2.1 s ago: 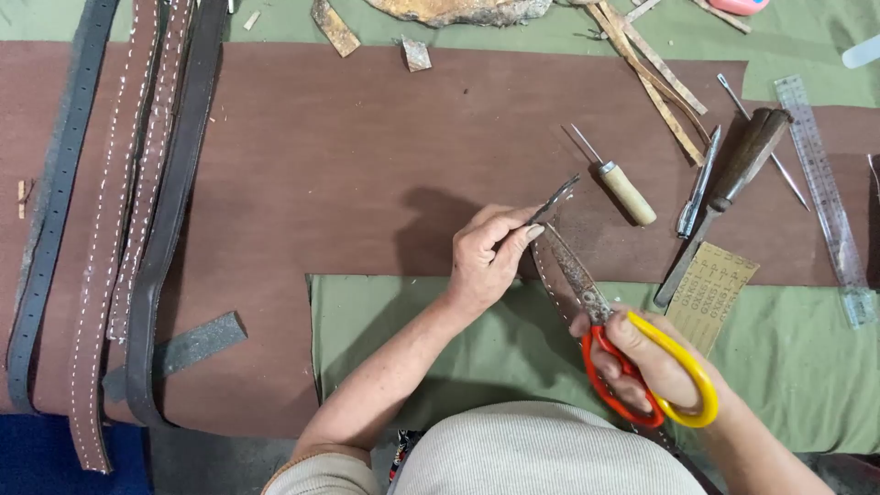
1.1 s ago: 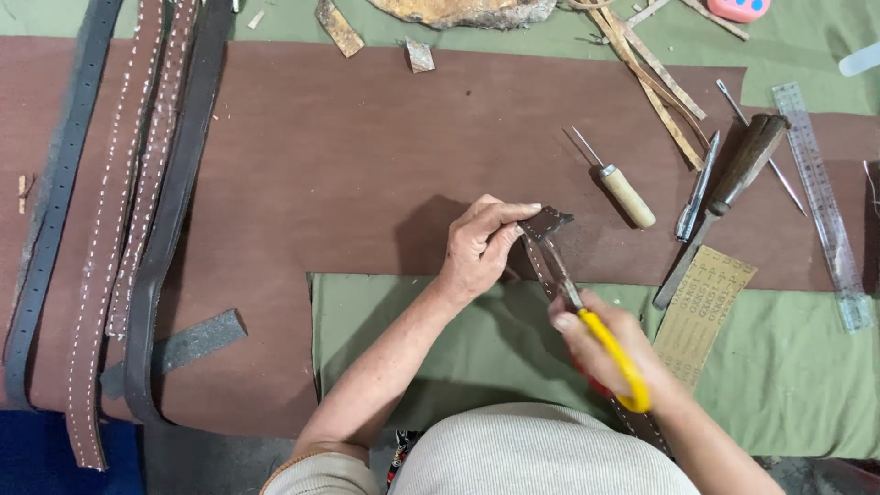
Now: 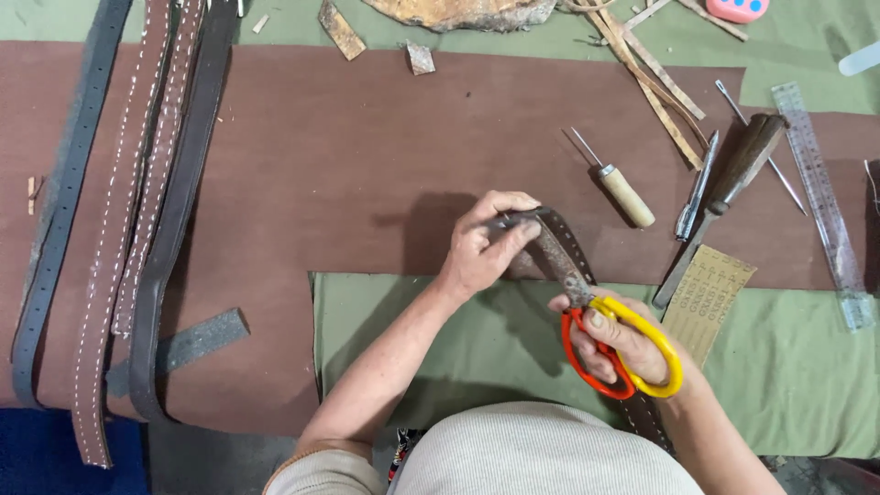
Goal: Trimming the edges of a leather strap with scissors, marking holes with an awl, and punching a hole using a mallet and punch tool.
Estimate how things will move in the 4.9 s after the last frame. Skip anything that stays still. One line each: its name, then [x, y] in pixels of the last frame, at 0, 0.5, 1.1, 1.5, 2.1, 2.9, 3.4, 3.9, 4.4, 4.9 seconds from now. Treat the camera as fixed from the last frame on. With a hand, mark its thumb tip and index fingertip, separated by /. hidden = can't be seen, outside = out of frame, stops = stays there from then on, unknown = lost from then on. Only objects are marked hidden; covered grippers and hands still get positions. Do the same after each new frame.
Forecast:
scissors with red and yellow handles: [588, 305] [588, 256] [579, 245] [578, 248] [576, 254] [581, 274] [577, 263] [567, 265] [569, 269] [585, 272]
brown stitched leather strap without buckle: [572, 253] [547, 198] [556, 227] [552, 211] [556, 194] [596, 214] [566, 210] [574, 216] [576, 224] [546, 210]
left hand: [540, 227]/[536, 207] [539, 158]/[534, 160] [536, 157]/[536, 147] [535, 165]/[535, 160] [522, 164]/[523, 160] [549, 190]/[548, 178] [535, 177]/[537, 170] [531, 170]/[530, 165] [532, 172]/[527, 178] [511, 151]/[518, 162]
right hand: [585, 311]/[561, 310] [588, 261]/[562, 257] [561, 269]/[557, 256] [552, 264]/[556, 269] [562, 257]/[544, 264] [560, 284]/[575, 247] [576, 275]/[544, 256] [548, 279]/[559, 256] [575, 257]/[567, 297] [598, 260]/[572, 316]

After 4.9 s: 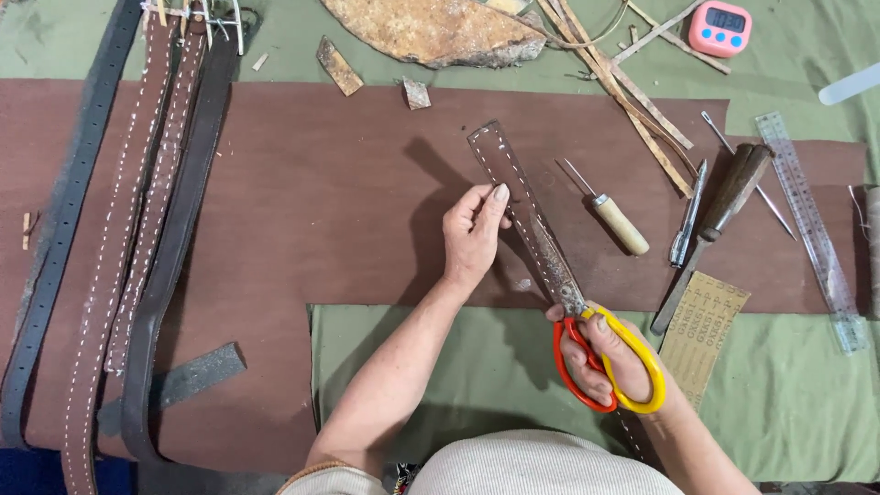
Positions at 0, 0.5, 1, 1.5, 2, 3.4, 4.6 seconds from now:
scissors with red and yellow handles: [580, 311] [571, 300] [572, 295] [562, 292] [573, 296] [569, 312] [575, 313]
brown stitched leather strap without buckle: [539, 245] [533, 233] [537, 234] [539, 262] [551, 246] [597, 254] [612, 271]
left hand: [503, 188]/[510, 199] [508, 192]/[513, 200] [514, 197]/[518, 207] [515, 197]/[511, 211] [518, 201]/[515, 214] [520, 206]/[529, 220] [546, 246]/[546, 274]
right hand: [593, 300]/[569, 355] [593, 278]/[562, 338] [601, 281]/[548, 309] [550, 307]/[563, 269] [566, 295]/[559, 332] [542, 324]/[549, 308] [574, 325]/[602, 283]

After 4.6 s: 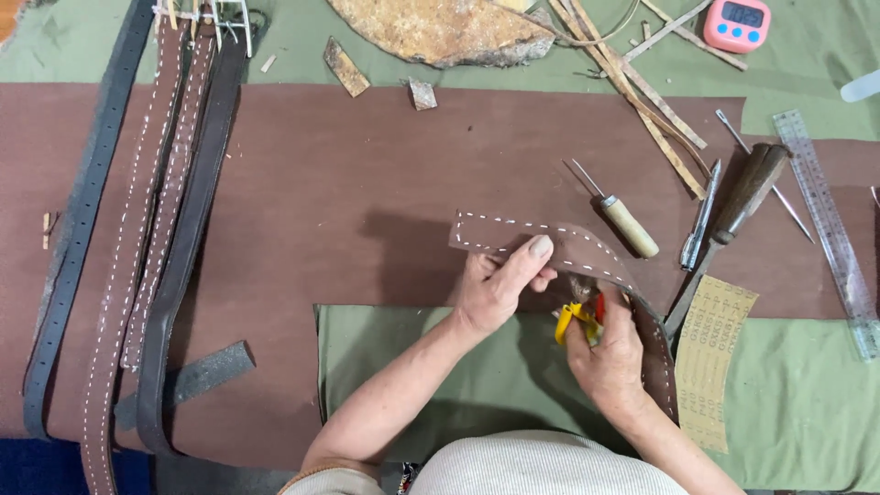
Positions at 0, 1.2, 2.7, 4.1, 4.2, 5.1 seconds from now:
scissors with red and yellow handles: [577, 311] [629, 286] stops
brown stitched leather strap without buckle: [612, 269] [648, 330] [655, 336] [661, 356] [666, 364] [687, 359]
left hand: [545, 245]/[545, 272] [616, 299]/[622, 338] [635, 309]/[629, 355] [639, 321]/[637, 360] [639, 327]/[634, 364] [666, 329]/[657, 369]
right hand: [577, 323]/[605, 281] [654, 311]/[638, 350] [668, 316]/[662, 362] [687, 320]/[675, 372] [688, 333]/[684, 383] [677, 370]/[697, 362]

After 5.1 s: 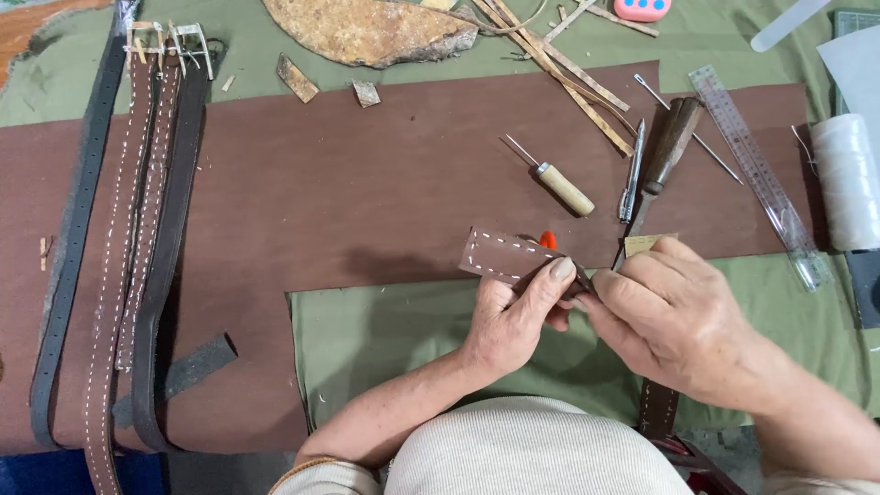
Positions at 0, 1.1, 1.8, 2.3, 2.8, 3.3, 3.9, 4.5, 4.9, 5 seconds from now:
scissors with red and yellow handles: [549, 242] [551, 233] [555, 258] [540, 278] [539, 303] [527, 351] [575, 323] [568, 319] stops
brown stitched leather strap without buckle: [580, 282] [615, 225] [615, 225] [547, 239] [547, 253] [486, 204] [553, 210] [548, 204] stops
left hand: [568, 262]/[571, 302] [546, 186]/[540, 157] [545, 211]/[544, 173] [493, 154]/[504, 190] [483, 179]/[521, 184] [333, 121]/[383, 110] [480, 212]/[491, 230] [482, 212]/[487, 228] [481, 218]/[489, 220] [480, 220]/[489, 226]
right hand: [582, 297]/[599, 288] [536, 248]/[549, 244] [538, 271]/[573, 251] [531, 288]/[548, 245] [516, 307]/[542, 290] [504, 380]/[522, 318] [608, 316]/[545, 341] [601, 315]/[541, 340] [606, 318]/[541, 347] [611, 319]/[543, 349]

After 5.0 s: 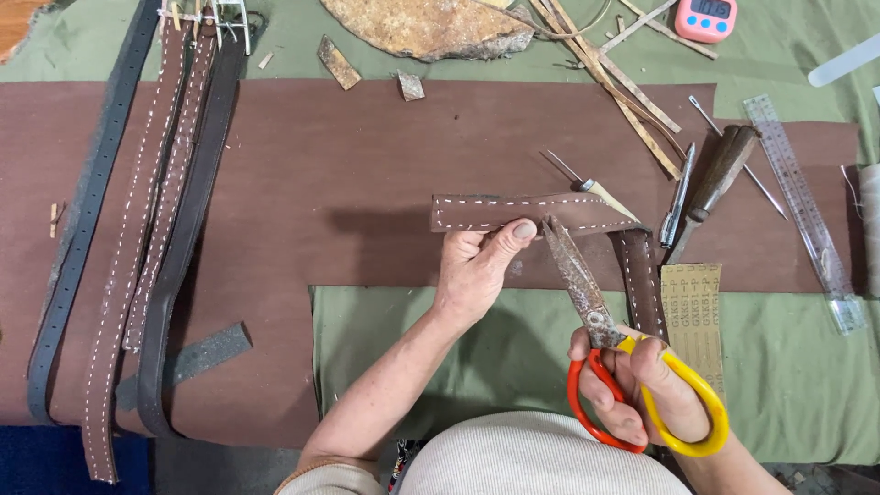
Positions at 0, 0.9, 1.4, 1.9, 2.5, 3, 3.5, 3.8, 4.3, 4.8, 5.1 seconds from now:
scissors with red and yellow handles: [610, 341] [598, 355] [598, 353] [588, 355] [579, 357] [572, 350] [582, 353] [573, 352] [574, 359] [569, 361] [565, 361]
brown stitched leather strap without buckle: [610, 220] [562, 216] [559, 221] [559, 229] [560, 237] [556, 240] [555, 249] [551, 244] [549, 247] [557, 251] [562, 256]
left hand: [528, 227]/[534, 233] [525, 244]/[524, 227] [523, 245]/[530, 254] [508, 223]/[514, 236] [510, 231]/[514, 262] [519, 228]/[507, 241] [517, 236]/[549, 231] [503, 242]/[534, 230] [501, 254]/[532, 237] [501, 242]/[536, 245] [508, 247]/[531, 252]
right hand: [657, 343]/[574, 364] [603, 345]/[554, 365] [612, 367]/[557, 354] [601, 369]/[550, 360] [609, 375]/[547, 372] [592, 372]/[539, 365] [614, 374]/[555, 379] [605, 369]/[545, 380] [584, 382]/[558, 391] [547, 381]/[559, 394] [544, 381]/[544, 386]

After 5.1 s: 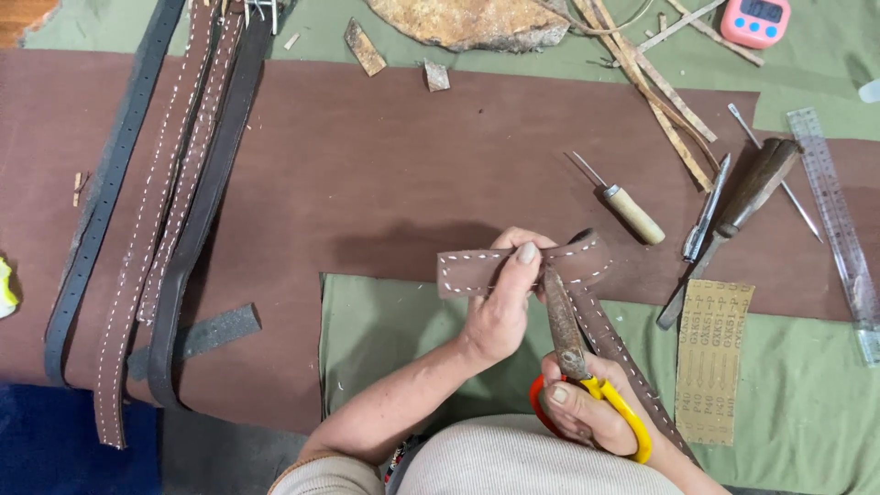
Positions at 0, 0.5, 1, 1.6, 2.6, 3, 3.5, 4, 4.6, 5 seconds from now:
scissors with red and yellow handles: [575, 368] [576, 369] [576, 367] [590, 373] [591, 372] [593, 370] [588, 373] [589, 371] [580, 361] [581, 374]
brown stitched leather strap without buckle: [583, 264] [579, 264] [583, 263] [577, 268] [591, 262] [580, 259] [585, 265] [578, 262] [552, 251] [552, 251]
left hand: [526, 249]/[550, 255] [526, 260]/[545, 263] [528, 253]/[548, 270] [534, 278]/[566, 254] [554, 274]/[563, 254] [541, 276]/[551, 260] [537, 278]/[541, 259] [521, 268]/[537, 256] [585, 367]/[626, 337] [586, 301]/[569, 351]
right hand: [552, 387]/[550, 392] [565, 391]/[557, 404] [547, 384]/[565, 397] [579, 399]/[572, 395] [605, 398]/[571, 408] [650, 391]/[569, 400] [622, 394]/[562, 403] [603, 395]/[558, 402] [556, 379]/[575, 406] [548, 383]/[575, 427]

